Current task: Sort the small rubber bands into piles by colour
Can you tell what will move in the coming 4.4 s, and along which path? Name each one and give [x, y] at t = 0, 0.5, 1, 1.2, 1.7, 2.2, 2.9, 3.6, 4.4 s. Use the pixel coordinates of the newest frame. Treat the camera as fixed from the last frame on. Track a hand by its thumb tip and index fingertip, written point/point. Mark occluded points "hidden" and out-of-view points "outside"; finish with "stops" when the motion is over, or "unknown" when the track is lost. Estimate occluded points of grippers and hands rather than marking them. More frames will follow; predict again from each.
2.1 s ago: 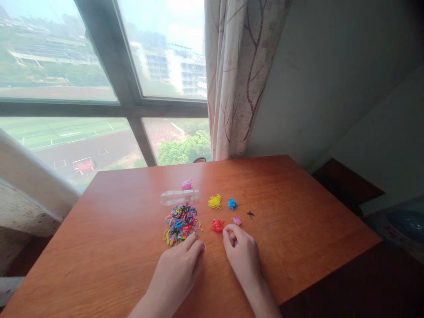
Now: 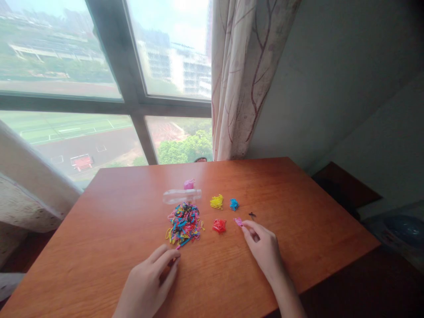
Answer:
pink rubber band: [178, 248] [178, 248] [177, 250] [175, 251] [178, 252] [227, 229] hidden hidden hidden
left hand: [174, 261]/[180, 262] [176, 260]/[182, 262] [172, 256]/[177, 254] [168, 252]/[170, 251] [172, 255]/[175, 258] [219, 229]/[220, 233] [220, 219]/[220, 223] [173, 241]/[176, 242] [172, 243]/[175, 242]
right hand: [246, 228]/[241, 226] [246, 225]/[241, 224] [242, 224]/[236, 223] [222, 237]/[214, 236] [202, 254]/[194, 258] [212, 265]/[206, 272] [211, 265]/[202, 269] [202, 240]/[198, 239] [189, 253]/[187, 254]

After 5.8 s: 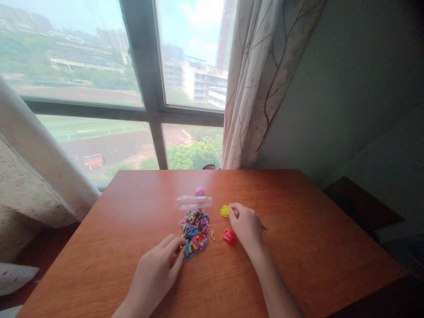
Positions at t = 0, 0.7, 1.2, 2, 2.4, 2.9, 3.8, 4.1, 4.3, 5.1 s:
blue rubber band: hidden hidden [203, 245] [196, 250] [199, 248] [235, 222] [246, 214] hidden hidden hidden
left hand: [183, 249]/[187, 250] [176, 246]/[180, 244] [179, 246]/[184, 244] [188, 254]/[193, 257] [186, 255]/[192, 256] [182, 249]/[187, 251] [182, 250]/[186, 251] [184, 249]/[187, 251] stops
right hand: [232, 210]/[230, 212] [211, 245]/[206, 236] [210, 248]/[205, 247] [201, 252]/[198, 256] [205, 246]/[200, 253] [240, 225]/[237, 230] [252, 217]/[247, 217] [221, 243]/[213, 243] [201, 259]/[195, 255] [198, 256]/[192, 258]

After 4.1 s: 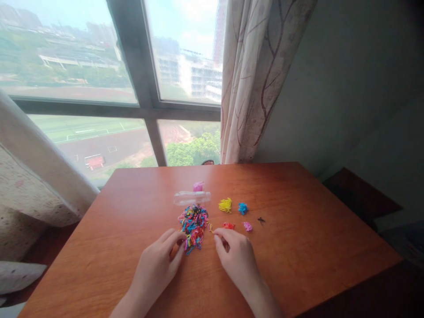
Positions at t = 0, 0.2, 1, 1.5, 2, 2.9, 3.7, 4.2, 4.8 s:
pink rubber band: hidden [197, 247] [191, 244] [226, 240] [250, 229] hidden hidden hidden hidden
yellow rubber band: hidden hidden hidden hidden [185, 233] [195, 234] [225, 199] hidden hidden
left hand: [183, 244]/[186, 245] [184, 245]/[188, 245] [185, 244]/[189, 244] [184, 243]/[186, 246] [181, 240]/[183, 239] [190, 242]/[193, 245] [225, 197]/[226, 201] [193, 224]/[195, 227] [179, 242]/[186, 243]
right hand: [220, 237]/[211, 236] [200, 252]/[194, 248] [196, 250]/[191, 252] [232, 246]/[227, 248] [256, 232]/[253, 233] [227, 245]/[220, 249] [211, 259]/[204, 263] [212, 256]/[204, 254] [204, 249]/[198, 242]

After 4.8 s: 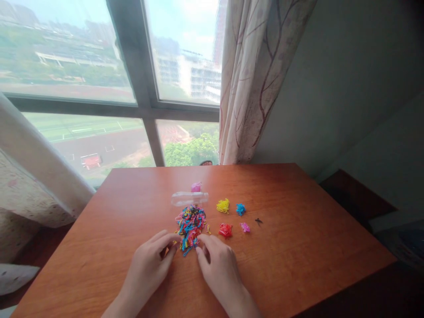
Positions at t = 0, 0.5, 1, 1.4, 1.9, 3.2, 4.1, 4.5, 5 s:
blue rubber band: [195, 246] [196, 248] [211, 235] [242, 209] [243, 209] hidden hidden hidden hidden
yellow rubber band: [209, 229] [209, 229] [209, 229] [209, 229] [209, 229] [208, 230] [225, 203] hidden hidden
left hand: [176, 243]/[183, 244] [178, 248]/[184, 250] [182, 248]/[189, 245] [177, 247]/[187, 244] [177, 246]/[185, 245] [179, 245]/[185, 241] [177, 247]/[184, 245] [177, 247]/[181, 250] [181, 251]/[180, 255]
right hand: [201, 250]/[196, 243] [202, 244]/[197, 246] [216, 236]/[212, 239] [248, 209]/[245, 211] [250, 211]/[245, 210] [214, 237]/[210, 240] [230, 206]/[228, 209] [223, 220]/[219, 220] [210, 252]/[203, 256]

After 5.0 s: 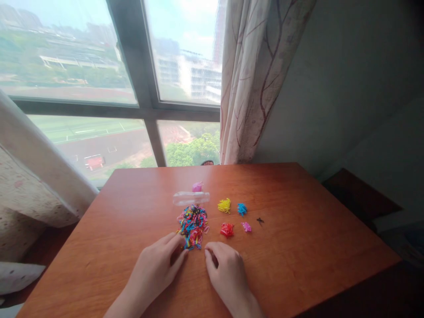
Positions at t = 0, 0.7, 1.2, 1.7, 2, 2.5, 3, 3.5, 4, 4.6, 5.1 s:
black rubber band: hidden hidden hidden hidden hidden hidden [197, 222] [197, 224] [210, 223] [261, 221] [262, 222]
left hand: [182, 250]/[182, 254] [185, 243]/[188, 246] [238, 206]/[240, 209] [236, 206]/[237, 205] [199, 221]/[199, 222] [173, 240]/[176, 240] [175, 242]/[180, 238] [176, 243]/[181, 239] stops
right hand: [212, 251]/[204, 255] [211, 253]/[207, 259] [212, 253]/[207, 260] [212, 253]/[206, 258] [211, 254]/[204, 258] [209, 249]/[203, 252] [200, 225]/[200, 227] [200, 227]/[198, 228] [218, 226]/[212, 228] [266, 223]/[262, 222] [246, 229]/[240, 227]

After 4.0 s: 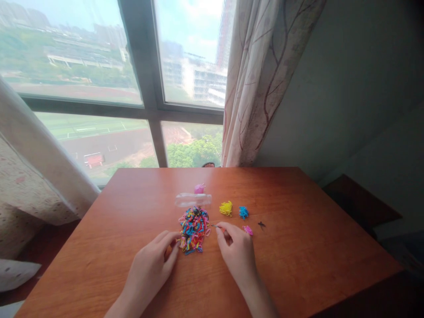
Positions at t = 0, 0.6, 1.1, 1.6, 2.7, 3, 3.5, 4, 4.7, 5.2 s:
black rubber band: [213, 225] [262, 225] [264, 226] [264, 226] [264, 226] [264, 226] [264, 226] [264, 226] [264, 226] hidden
pink rubber band: hidden hidden hidden hidden [202, 245] [199, 251] [211, 239] [249, 229] hidden hidden
yellow rubber band: hidden hidden hidden hidden [205, 243] [203, 251] [203, 253] [202, 253] [201, 252] [229, 205]
left hand: [178, 244]/[183, 241] [178, 245]/[183, 244] [180, 246]/[184, 244] [182, 247]/[185, 249] [201, 246]/[202, 250] [201, 251]/[201, 257] [207, 241]/[208, 247] [243, 228]/[246, 232] [200, 235]/[202, 238] [182, 243]/[185, 245]
right hand: [220, 229]/[214, 230] [267, 228]/[263, 226] [248, 233]/[241, 231] [210, 251]/[202, 253] [210, 251]/[205, 236] [208, 253]/[204, 253] [208, 257]/[203, 257] [210, 261]/[201, 257] [207, 256]/[202, 257] [235, 206]/[231, 206]

